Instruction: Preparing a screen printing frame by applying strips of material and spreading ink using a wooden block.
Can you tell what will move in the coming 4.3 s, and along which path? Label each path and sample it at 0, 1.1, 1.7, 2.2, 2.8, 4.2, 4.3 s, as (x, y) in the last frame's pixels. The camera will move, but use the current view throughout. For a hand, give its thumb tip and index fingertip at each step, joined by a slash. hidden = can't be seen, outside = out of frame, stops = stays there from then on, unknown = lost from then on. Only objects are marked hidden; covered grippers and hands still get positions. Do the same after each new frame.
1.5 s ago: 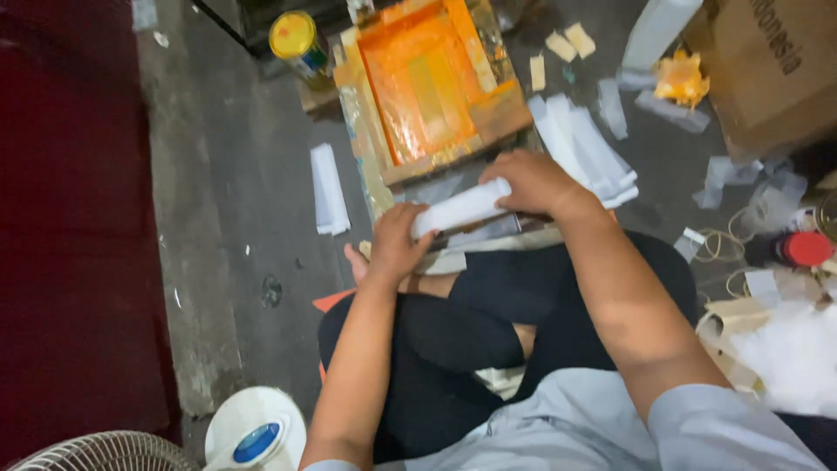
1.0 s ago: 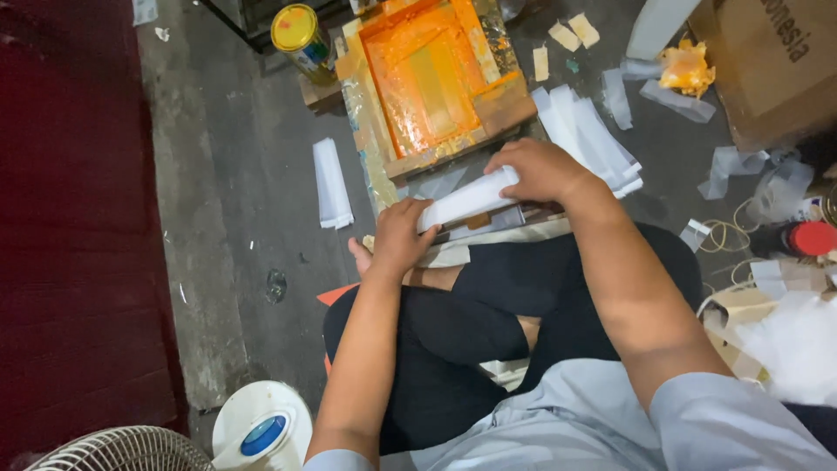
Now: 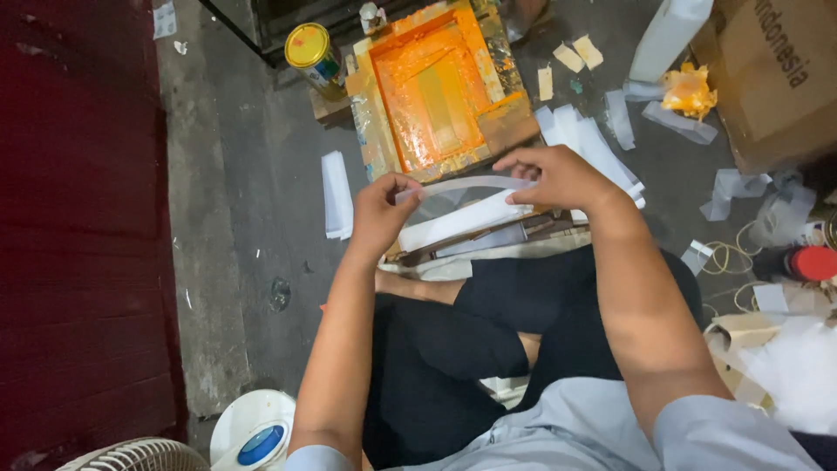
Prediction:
wooden squeegee block: (507, 124) (507, 124) (507, 124) (507, 124) (507, 124) (494, 90) (487, 77)
translucent white strip: (464, 183) (461, 167) (484, 162) (481, 172) (468, 166) (448, 214) (444, 209)
left hand: (421, 198)/(419, 190) (452, 233)/(442, 195) (462, 216)/(462, 223) (457, 229)/(456, 209) (449, 225)/(444, 202) (437, 237)/(437, 218) (436, 234)/(435, 214)
right hand: (512, 203)/(504, 172) (464, 168)/(466, 167) (495, 140)/(493, 128) (508, 127)/(499, 129) (467, 196)/(461, 171) (482, 144)/(482, 115) (479, 131)/(480, 104)

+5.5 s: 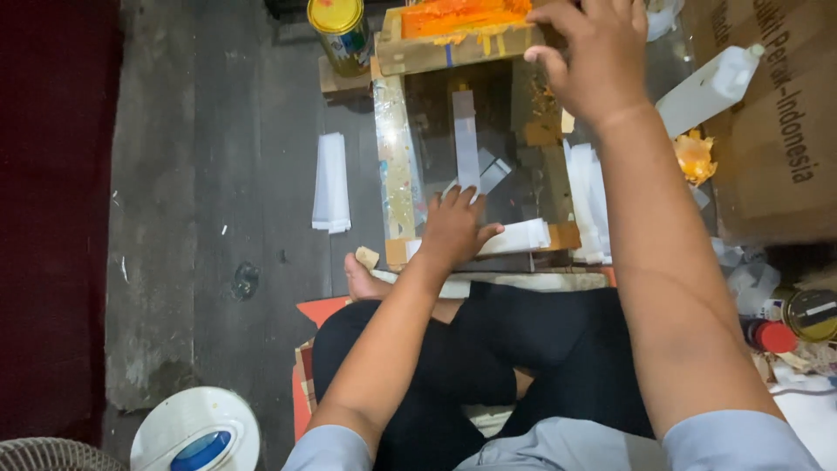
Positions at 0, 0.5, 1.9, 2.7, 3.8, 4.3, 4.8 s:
wooden screen printing frame with orange ink: (468, 21) (473, 37) (460, 98) stops
wooden squeegee block: hidden (552, 31) (460, 79) (467, 105) (458, 96) (469, 153) (456, 96)
left hand: (499, 227)/(481, 196) (486, 228)/(473, 182) (407, 171)/(402, 172) (408, 168)/(408, 177) stops
right hand: (534, 50)/(536, 21) (536, 80)/(539, 47) (466, 76)/(467, 72) (475, 104)/(473, 101) (462, 104)/(458, 90) (488, 160)/(470, 161) (461, 107)/(457, 91)

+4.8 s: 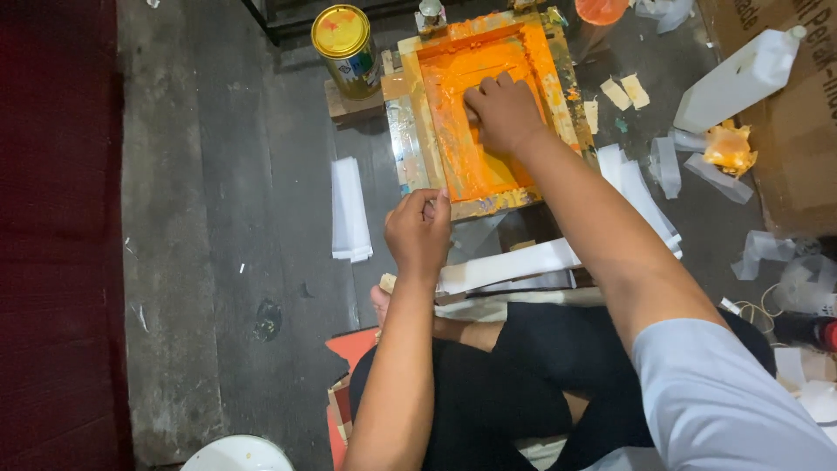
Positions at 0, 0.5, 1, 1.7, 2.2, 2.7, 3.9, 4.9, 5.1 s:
wooden screen printing frame with orange ink: (488, 115) (487, 120) (487, 121) (485, 117) (484, 119) (488, 116) (493, 108) (501, 81) (500, 79)
wooden squeegee block: (476, 114) (492, 151) (485, 149) (475, 117) (492, 184) (477, 125) (570, 168) (607, 99) (606, 93)
left hand: (442, 197)/(439, 202) (442, 197)/(441, 206) (439, 193)/(440, 201) (438, 193)/(435, 196) (436, 197)/(434, 201) (438, 194)/(436, 199) (490, 240)/(479, 245) (504, 219)/(504, 189) (487, 220)/(495, 187)
right hand: (481, 124)/(476, 109) (505, 159)/(496, 159) (497, 155)/(485, 144) (482, 122)/(472, 106) (517, 189)/(494, 191) (482, 129)/(478, 119) (559, 196)/(551, 154) (574, 141)/(588, 107) (572, 134)/(587, 101)

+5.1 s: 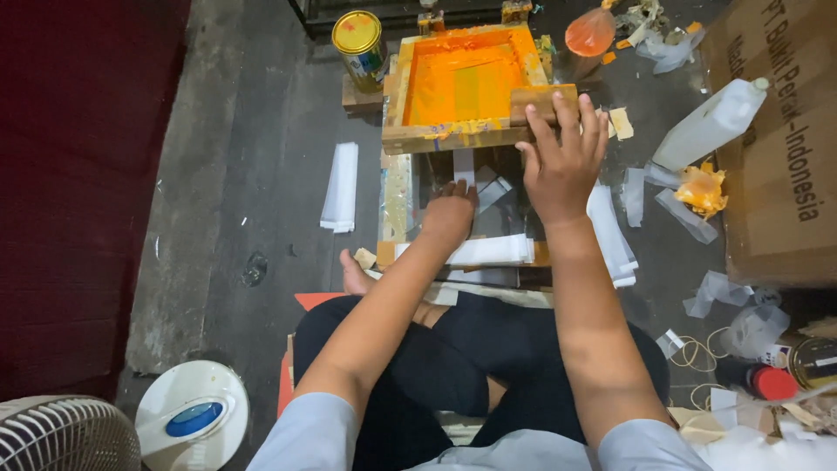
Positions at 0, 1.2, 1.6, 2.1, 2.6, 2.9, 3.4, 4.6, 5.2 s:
wooden screen printing frame with orange ink: (467, 86) (472, 92) (472, 109) (481, 115) stops
wooden squeegee block: (540, 103) (539, 122) (527, 156) (545, 165) stops
translucent white strip: (464, 167) (458, 205) (467, 195) (467, 171) (478, 184) (478, 192) (488, 205) (490, 187) (364, 146)
left hand: (458, 216)/(471, 188) (405, 226)/(416, 217) (409, 221)/(405, 215) (421, 217)/(414, 213) (438, 233)/(430, 225) (443, 238)/(434, 230) (457, 250)/(457, 239) (446, 266)/(445, 236) (322, 214)/(320, 201)
right hand: (517, 139)/(525, 109) (523, 164)/(530, 130) (518, 192)/(512, 154) (470, 205)/(476, 185) (476, 189)/(474, 188) (518, 168)/(512, 163) (531, 160)/(530, 147) (499, 187)/(502, 178) (348, 118)/(345, 113)

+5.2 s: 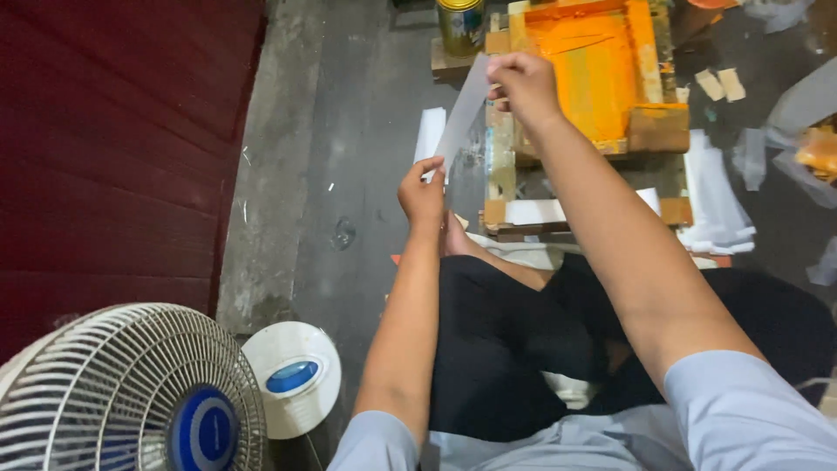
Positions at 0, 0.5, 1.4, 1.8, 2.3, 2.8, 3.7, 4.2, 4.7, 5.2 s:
translucent white strip: (462, 114) (430, 138) (428, 153) (442, 150) stops
stack of white strips: (556, 209) (556, 209) (556, 209) (556, 209) (616, 216) (618, 214) (633, 209) (661, 205) (682, 205) (705, 198)
left hand: (441, 174)/(440, 161) (419, 188)/(419, 168) (426, 181)/(417, 164) (530, 177)/(529, 171) (574, 234)/(581, 203) (575, 231)/(577, 205) (578, 226)/(583, 197) (591, 219)/(591, 190) (584, 217)/(582, 183) (576, 185)/(568, 150)
right hand: (494, 72)/(488, 68) (442, 90)/(433, 86) (438, 131)/(433, 105) (618, 168)/(616, 139) (660, 210)/(655, 186) (646, 230)/(638, 190) (652, 221)/(643, 198) (659, 212)/(652, 184) (670, 191)/(667, 161) (687, 198)/(668, 182)

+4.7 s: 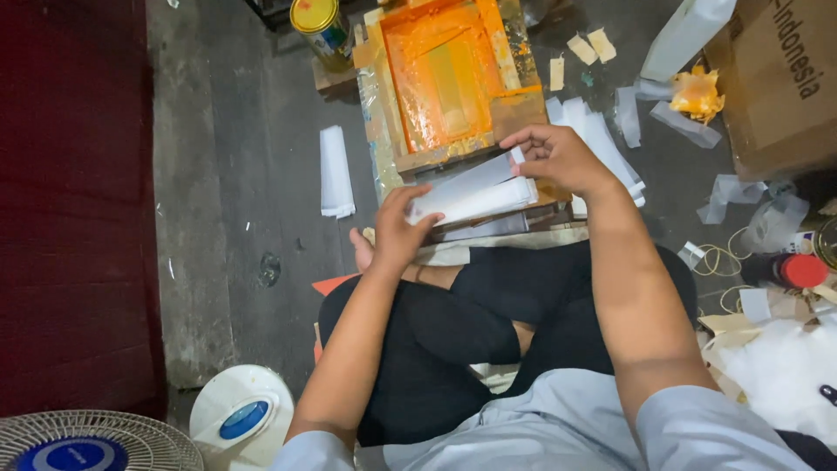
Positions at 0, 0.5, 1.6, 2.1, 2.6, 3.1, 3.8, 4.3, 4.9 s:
translucent white strip: (466, 184) (472, 195) (473, 159) (500, 158) (500, 162) (500, 159) (483, 139) (475, 144) (493, 151)
left hand: (443, 218)/(430, 187) (423, 191)/(409, 158) (458, 213)/(449, 165) (471, 227)/(469, 188) (473, 232)/(470, 219) (469, 223)/(468, 205) (452, 208)/(449, 183) (452, 208)/(445, 182) (463, 212)/(462, 187)
right hand: (517, 174)/(507, 145) (533, 177)/(512, 165) (466, 191)/(465, 185) (521, 126)/(519, 135) (529, 116)/(528, 122) (551, 93)/(512, 99) (470, 174)/(467, 150) (467, 185)/(464, 157) (508, 137)/(511, 122)

